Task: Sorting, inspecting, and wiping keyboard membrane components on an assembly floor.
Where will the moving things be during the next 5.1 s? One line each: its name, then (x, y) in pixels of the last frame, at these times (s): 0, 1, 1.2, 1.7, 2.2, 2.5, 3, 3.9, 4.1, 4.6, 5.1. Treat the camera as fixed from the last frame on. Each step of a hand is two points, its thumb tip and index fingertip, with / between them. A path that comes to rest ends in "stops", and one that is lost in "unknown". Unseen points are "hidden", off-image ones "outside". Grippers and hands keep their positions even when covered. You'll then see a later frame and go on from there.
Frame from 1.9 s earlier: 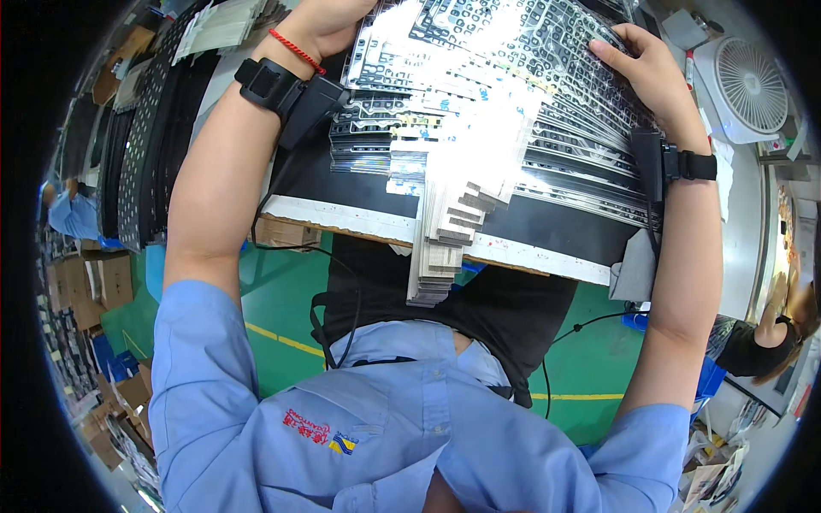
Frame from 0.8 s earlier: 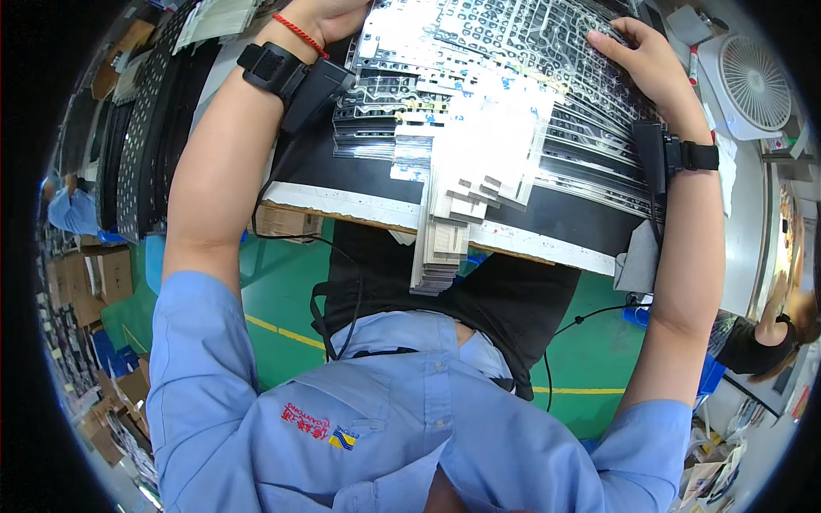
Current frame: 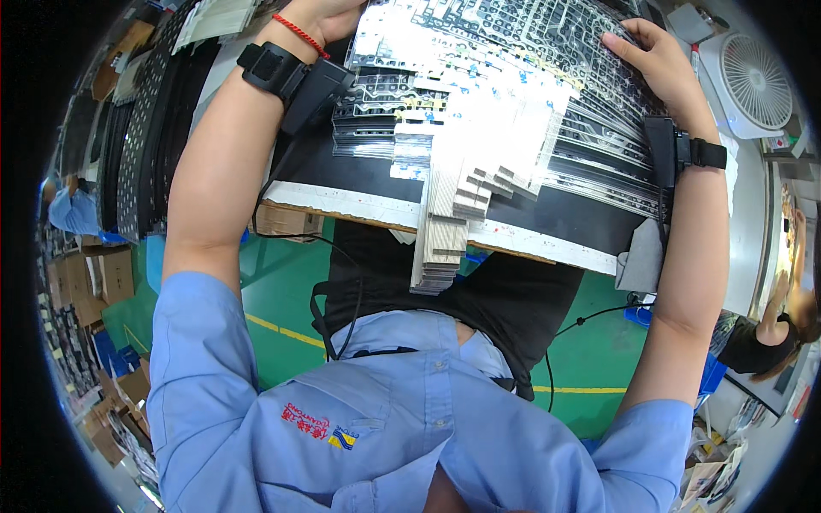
right hand: (602, 38)/(606, 38) (600, 39)/(605, 36) (603, 37)/(605, 38) (610, 40)/(612, 40) (619, 39)/(620, 40) (616, 38)/(617, 39) (615, 34)/(624, 35) (610, 32)/(618, 30) (614, 32)/(621, 32) (619, 35)/(625, 37) (625, 41)/(632, 47)

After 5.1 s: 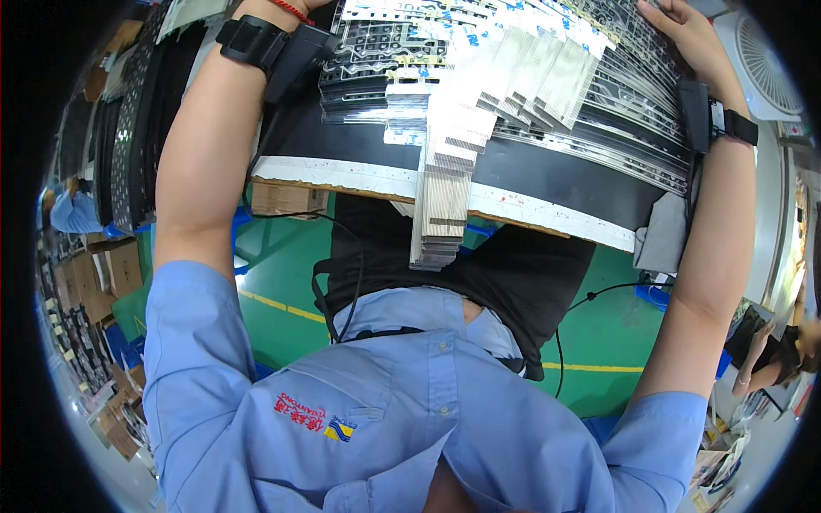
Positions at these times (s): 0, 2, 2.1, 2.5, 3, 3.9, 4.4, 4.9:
bundle of keyboard membranes: (513, 18) outside outside outside hidden hidden hidden hidden
bundle of keyboard membranes: hidden (490, 31) (490, 31) (496, 33) outside (509, 7) (503, 6) outside
right hand: (640, 5)/(648, 13) outside outside (555, 31)/(569, 0) (586, 9)/outside (586, 1)/outside outside (597, 0)/outside

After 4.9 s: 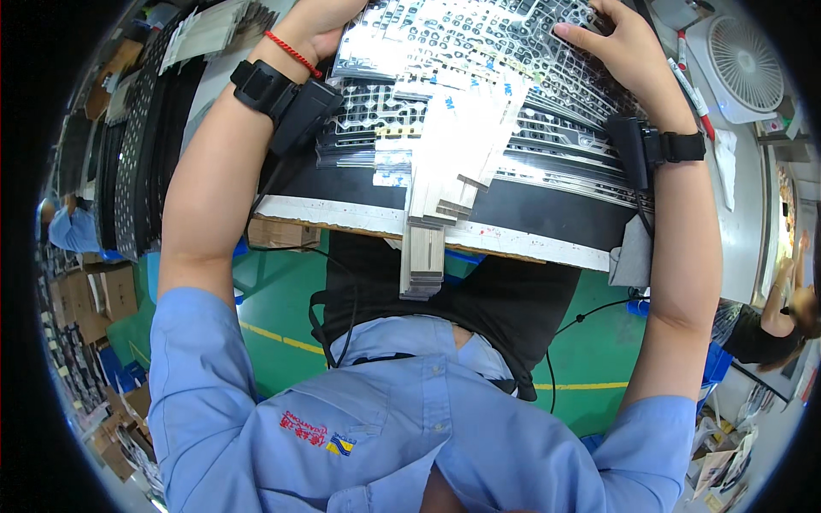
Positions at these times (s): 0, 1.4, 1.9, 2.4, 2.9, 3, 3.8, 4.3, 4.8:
right hand: (565, 32)/(586, 23) (570, 32)/(579, 20) (572, 30)/(578, 20) (564, 30)/(574, 17) (563, 31)/(579, 28) (566, 30)/(579, 28) (582, 35)/(591, 32) stops

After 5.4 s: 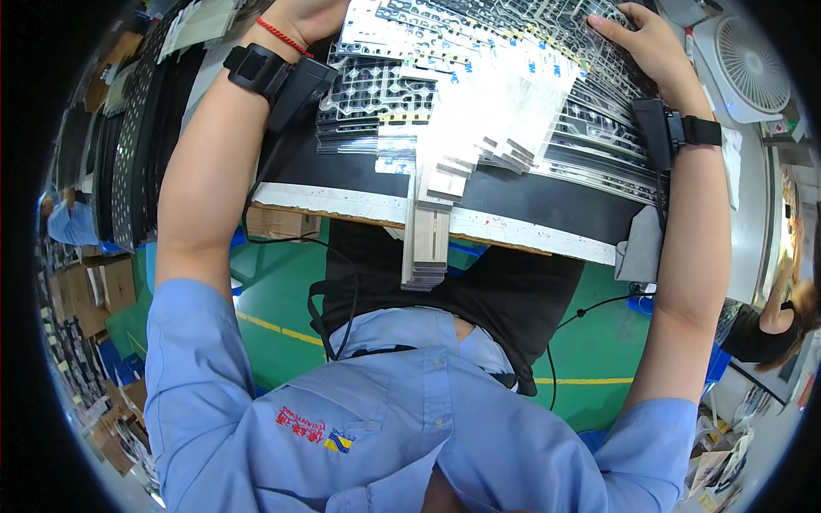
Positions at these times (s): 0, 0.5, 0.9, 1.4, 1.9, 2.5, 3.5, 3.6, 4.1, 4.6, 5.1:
bundle of keyboard membranes: (494, 32) (497, 37) (495, 36) (492, 37) (502, 36) (502, 35) (479, 38) (478, 27) outside outside outside
black-backed keyboard membrane stack: (468, 128) (468, 128) (468, 128) (468, 128) (468, 128) (468, 128) (468, 128) (468, 128) (468, 128) (468, 128) (466, 87)
right hand: (592, 20)/(603, 19) (587, 25)/(596, 21) (594, 26)/(602, 25) (591, 24)/(598, 22) (598, 28)/(606, 27) (598, 25)/(608, 27) (527, 19)/outside (525, 18)/outside outside (528, 64)/(532, 28) (495, 87)/(528, 47)

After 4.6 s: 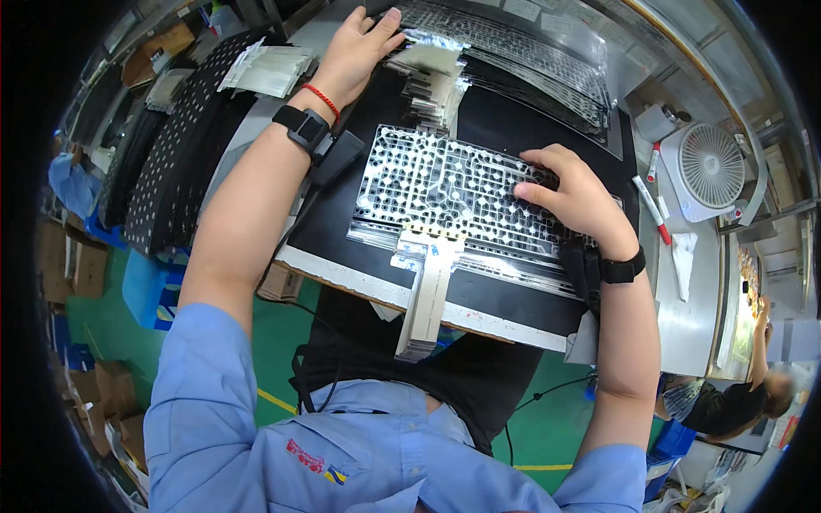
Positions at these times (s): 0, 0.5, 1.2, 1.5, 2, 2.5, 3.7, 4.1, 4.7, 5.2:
black-backed keyboard membrane stack: (468, 199) (468, 206) (448, 313) (333, 282) outside (145, 144) (183, 134) stops
left hand: (389, 12)/(387, 17) (361, 5)/(353, 8) (372, 337)/(384, 300) (244, 312)/(265, 277) (80, 300)/(86, 201) (105, 241)/(101, 216) (406, 38)/(428, 75) (437, 47)/(444, 66) (442, 51)/(451, 67) (446, 57)/(452, 74)
right hand: (518, 190)/(527, 157) (491, 208)/(521, 173) (455, 291)/(459, 239) (481, 336)/(455, 189) (235, 31)/outside (145, 92)/(177, 89) (443, 424)/(471, 387) (435, 373)/(436, 357) (461, 70)/(436, 89) (498, 81)/(469, 99)

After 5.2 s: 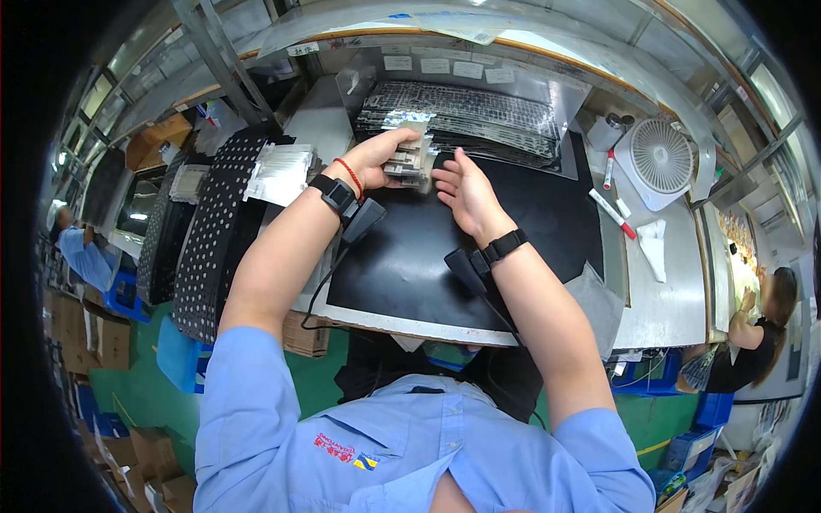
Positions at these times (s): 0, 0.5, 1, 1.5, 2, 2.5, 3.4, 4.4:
thick stack of keyboard membranes: (459, 121) (459, 134) (454, 193) (461, 222) (477, 246) (443, 269) (449, 241) (470, 227)
left hand: (417, 134)/(424, 144) (430, 161)/(435, 158) (396, 328)/(417, 305) (482, 194)/(454, 178) (485, 196)/(486, 215) (397, 263)/(461, 268) (361, 220)/(378, 201) outside
right hand: (459, 147)/(442, 162) (486, 125)/(461, 150) (500, 187)/(492, 182) (495, 197)/(490, 192) (529, 207)/(508, 200) (679, 331)/(604, 263) (534, 296)/(550, 267) (626, 303)/(622, 289)

